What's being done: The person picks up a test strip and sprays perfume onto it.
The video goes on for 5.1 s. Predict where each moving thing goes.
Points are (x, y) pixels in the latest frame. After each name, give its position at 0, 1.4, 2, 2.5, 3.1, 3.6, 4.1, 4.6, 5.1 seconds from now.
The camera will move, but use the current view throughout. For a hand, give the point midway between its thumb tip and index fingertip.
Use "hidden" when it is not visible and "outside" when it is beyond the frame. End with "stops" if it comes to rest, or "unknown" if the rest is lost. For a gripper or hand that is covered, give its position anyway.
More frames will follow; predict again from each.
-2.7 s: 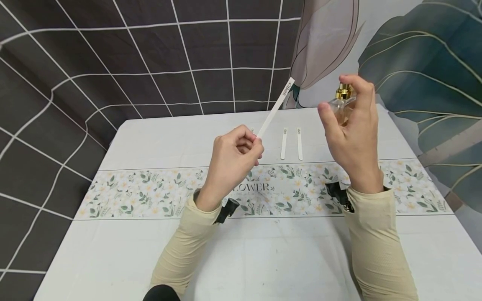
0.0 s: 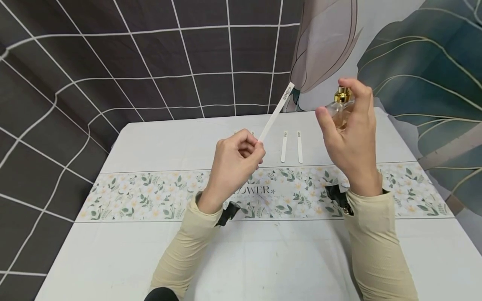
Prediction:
glass perfume bottle with gold sprayer: (340, 110) (336, 112) (345, 105) (341, 110) (336, 116) (324, 134) (321, 143) (322, 147) (322, 150)
white paper test strip: (276, 113) (279, 114) (285, 112) (277, 104) (274, 120) (271, 130) (269, 136) (263, 140) (259, 138)
left hand: (263, 149) (265, 150) (268, 144) (268, 140) (272, 148) (270, 153) (268, 156) (267, 159) (272, 160)
right hand: (335, 93) (331, 95) (341, 88) (335, 98) (332, 109) (322, 129) (319, 138) (319, 142) (320, 144)

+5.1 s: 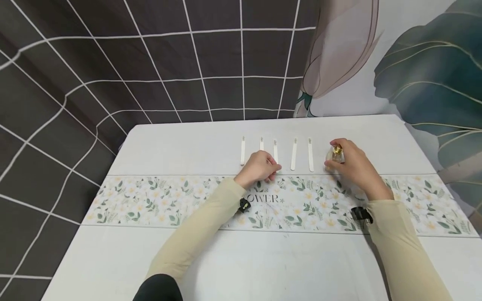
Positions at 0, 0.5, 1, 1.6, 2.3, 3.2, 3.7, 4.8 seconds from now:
glass perfume bottle with gold sprayer: (335, 159) (335, 158) (334, 158) (334, 159) (338, 148) (350, 125) stops
white paper test strip: (276, 155) (278, 172) stops
white paper test strip: (294, 154) (294, 154) (295, 151) (300, 151) (288, 150) (273, 118) (282, 120) (290, 126)
left hand: (282, 168) (295, 163) (297, 166) (296, 168) (287, 158) (268, 146) (271, 151) (278, 157)
right hand: (333, 152) (333, 152) (332, 154) (334, 155) (342, 141) (351, 104) (346, 107) (349, 108)

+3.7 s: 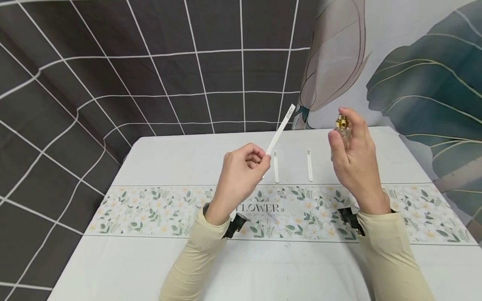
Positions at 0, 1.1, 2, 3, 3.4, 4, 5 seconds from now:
white paper test strip: (280, 130) (288, 136) (292, 138) (289, 136) (291, 137) stops
left hand: (271, 160) (277, 165) (281, 168) (279, 167) (281, 168) stops

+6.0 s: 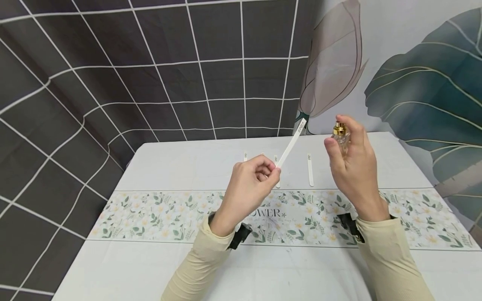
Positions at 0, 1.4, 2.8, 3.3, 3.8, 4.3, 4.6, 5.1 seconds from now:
glass perfume bottle with gold sprayer: (340, 141) (341, 140) (339, 141) (339, 142) (342, 143) (343, 141) (349, 138) (350, 146)
right hand: (337, 126) (338, 127) (337, 130) (336, 129) (339, 129) (343, 126) (350, 123) (354, 130)

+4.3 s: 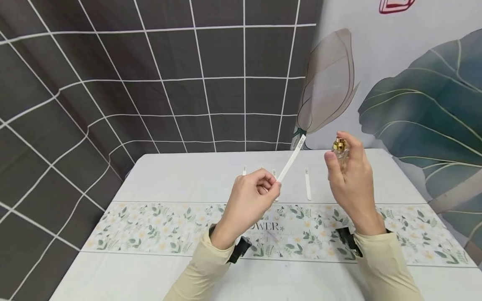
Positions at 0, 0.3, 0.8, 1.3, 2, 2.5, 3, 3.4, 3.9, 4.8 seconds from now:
glass perfume bottle with gold sprayer: (339, 156) (344, 153) (345, 160) (343, 168) (338, 179) (334, 185) stops
white paper test strip: (291, 159) (293, 155) (295, 152) (288, 168) (285, 179) (290, 185) (291, 184) (291, 180) (291, 175) (291, 175)
left hand: (282, 187) (280, 182) (285, 178) (291, 187) (290, 194) (293, 198) (298, 197) (307, 190) (308, 193) (312, 194)
right hand: (338, 141) (345, 139) (349, 146) (343, 156) (335, 172) (332, 177) stops

